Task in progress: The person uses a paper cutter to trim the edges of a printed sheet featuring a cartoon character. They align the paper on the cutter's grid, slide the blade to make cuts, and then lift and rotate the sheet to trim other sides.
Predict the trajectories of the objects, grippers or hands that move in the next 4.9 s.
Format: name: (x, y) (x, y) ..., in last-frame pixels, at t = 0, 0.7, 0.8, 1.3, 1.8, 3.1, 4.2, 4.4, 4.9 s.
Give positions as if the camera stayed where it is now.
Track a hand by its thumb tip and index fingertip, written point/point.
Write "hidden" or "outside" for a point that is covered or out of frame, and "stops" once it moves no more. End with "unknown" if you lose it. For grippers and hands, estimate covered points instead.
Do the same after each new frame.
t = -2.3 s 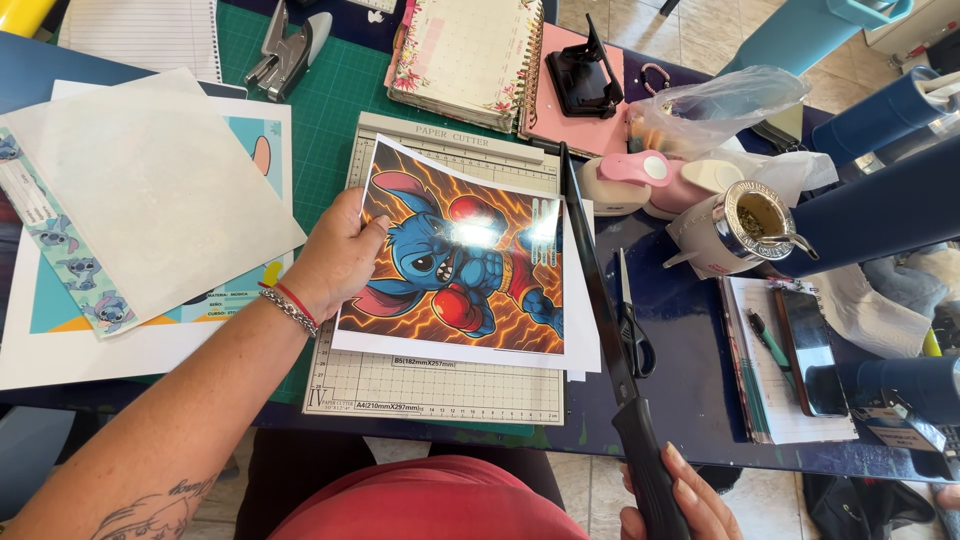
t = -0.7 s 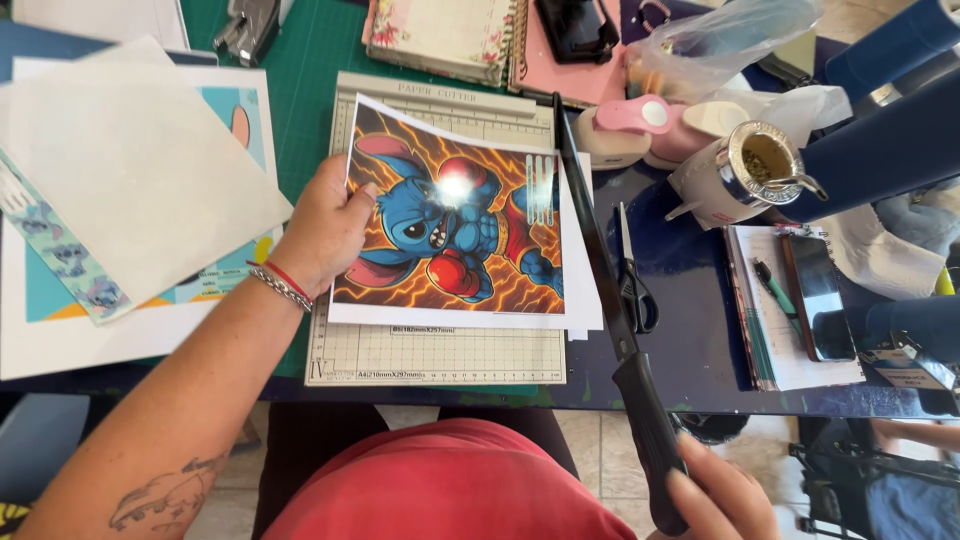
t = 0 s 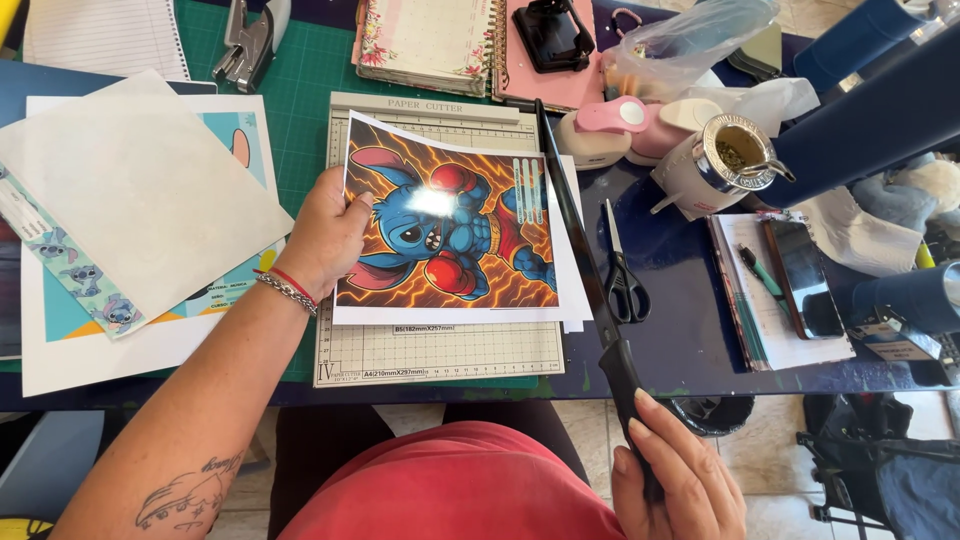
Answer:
printed sheet with blue cartoon boxer: (447, 225) (451, 225) (451, 225) (450, 223) (453, 221) (452, 225) (505, 246) (506, 238) (499, 234)
paper cutter's black blade arm: (597, 293) (581, 287) (580, 287) (574, 289) (571, 288) (568, 295) hidden hidden hidden
left hand: (367, 193)/(370, 182) (368, 194)/(370, 184) (368, 194)/(370, 183) (368, 193)/(370, 183) (370, 192)/(371, 182) (370, 189)/(374, 176) (337, 304)/(335, 257) (334, 299)/(345, 265) (353, 281)/(354, 246)
right hand: (622, 449)/(636, 426) (603, 449)/(608, 437) (601, 450)/(605, 438) (588, 451)/(592, 442) (574, 460)/(589, 436) (571, 436)/(593, 375) (559, 304)/(562, 306) (562, 314)/(555, 307) (558, 306)/(562, 294)

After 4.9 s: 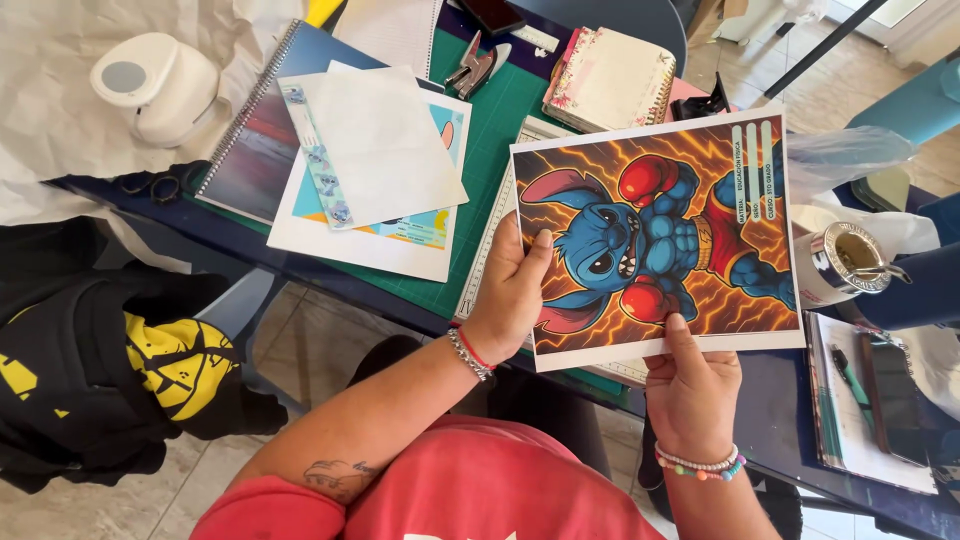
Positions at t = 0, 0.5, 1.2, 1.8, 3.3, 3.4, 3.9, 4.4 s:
printed sheet with blue cartoon boxer: (657, 240) (626, 243) (624, 240) (641, 232) (634, 229) stops
left hand: (545, 233)/(553, 211) (523, 255)/(528, 236) (531, 249)/(528, 225) (538, 248)/(536, 233) (526, 252)/(520, 240) (526, 252)/(519, 244) (522, 252)/(511, 254) (522, 252)/(516, 248)
right hand: (675, 320)/(681, 311) (654, 328)/(659, 336) (656, 327)/(656, 337) (665, 329)/(660, 366) (659, 331)/(660, 374) (660, 331)/(656, 367) (660, 331)/(652, 359) (660, 331)/(664, 374)

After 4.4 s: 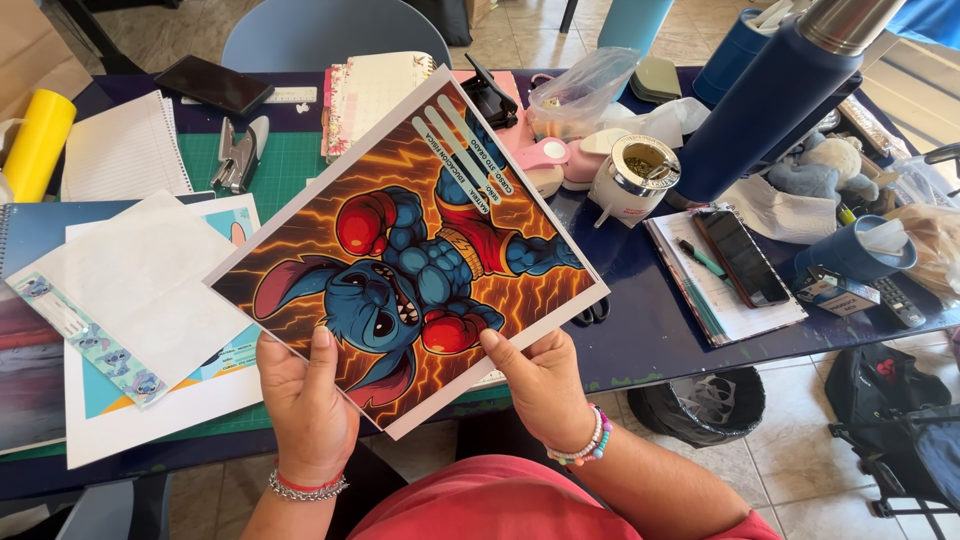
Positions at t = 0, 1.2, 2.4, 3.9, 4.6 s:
printed sheet with blue cartoon boxer: (408, 252) (432, 251) (407, 327) (429, 323) (425, 322)
left hand: (320, 334)/(309, 335) (368, 354)/(329, 295) (303, 341)/(317, 303) (334, 361)/(334, 314) (333, 364)/(322, 305)
right hand: (483, 335)/(506, 371) (508, 299)/(510, 280) (480, 331)/(481, 332) (506, 310)/(496, 321) (511, 312)/(501, 318)

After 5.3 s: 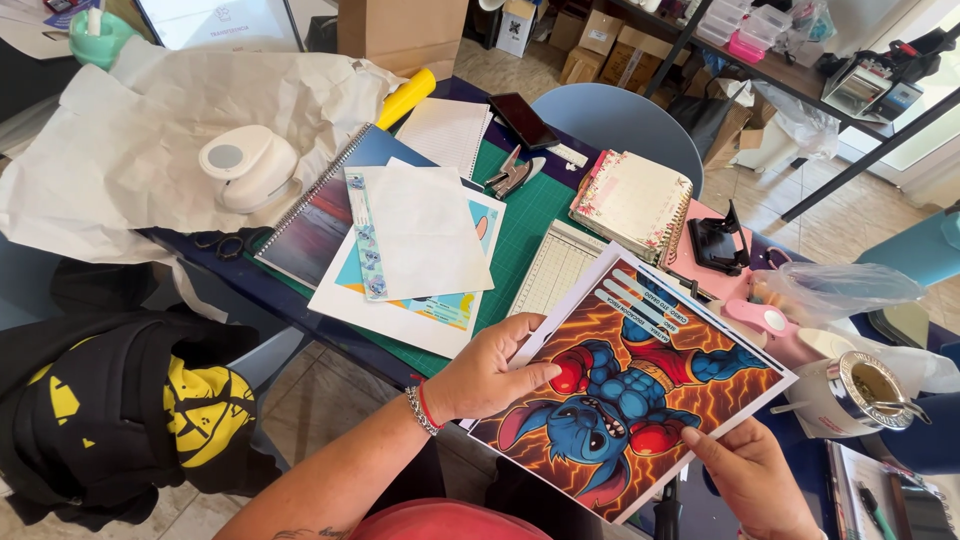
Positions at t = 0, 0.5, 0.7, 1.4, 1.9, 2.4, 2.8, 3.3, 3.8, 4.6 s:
printed sheet with blue cartoon boxer: (627, 386) (629, 386) (651, 367) (628, 391) (631, 392) (631, 390) (630, 390) (628, 393) (623, 404) (594, 396)
left hand: (557, 371)/(568, 330) (552, 370)/(568, 335) (513, 356)/(548, 343) (521, 364)/(532, 338) (527, 365)/(532, 348) (526, 361)/(538, 338) (525, 359)/(536, 344) (524, 357)/(536, 342) (522, 361)/(518, 370) (511, 341)/(485, 360)
right hand: (683, 431)/(667, 429) (689, 433)/(727, 470) (710, 428)/(723, 450) (734, 455)/(734, 423) (713, 448)/(723, 437) (714, 443)/(719, 438) (713, 443)/(717, 441) (714, 444)/(718, 437) (712, 453)/(704, 444) (700, 463)/(703, 435)

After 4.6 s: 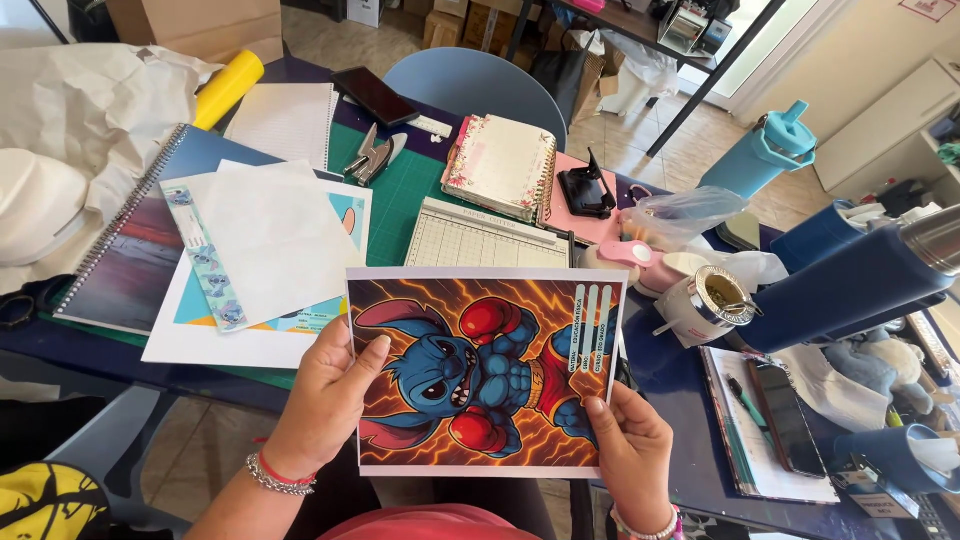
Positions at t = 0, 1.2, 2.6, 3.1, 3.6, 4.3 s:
printed sheet with blue cartoon boxer: (483, 370) (499, 359) (464, 348) (481, 329) (491, 333) (494, 331)
paper cutter's black blade arm: (581, 415) (581, 415) (581, 415) (581, 415) (581, 415) (644, 361)
left hand: (383, 340)/(358, 367) (383, 346)/(392, 327) (405, 287)/(402, 276) (502, 265)/(498, 249) (529, 283)/(542, 262) (530, 281)/(546, 260)
right hand: (593, 404)/(592, 377) (598, 384)/(592, 365) (561, 414)/(558, 413) (583, 417)/(587, 383) (606, 459)/(588, 430) (694, 440)/(748, 420)

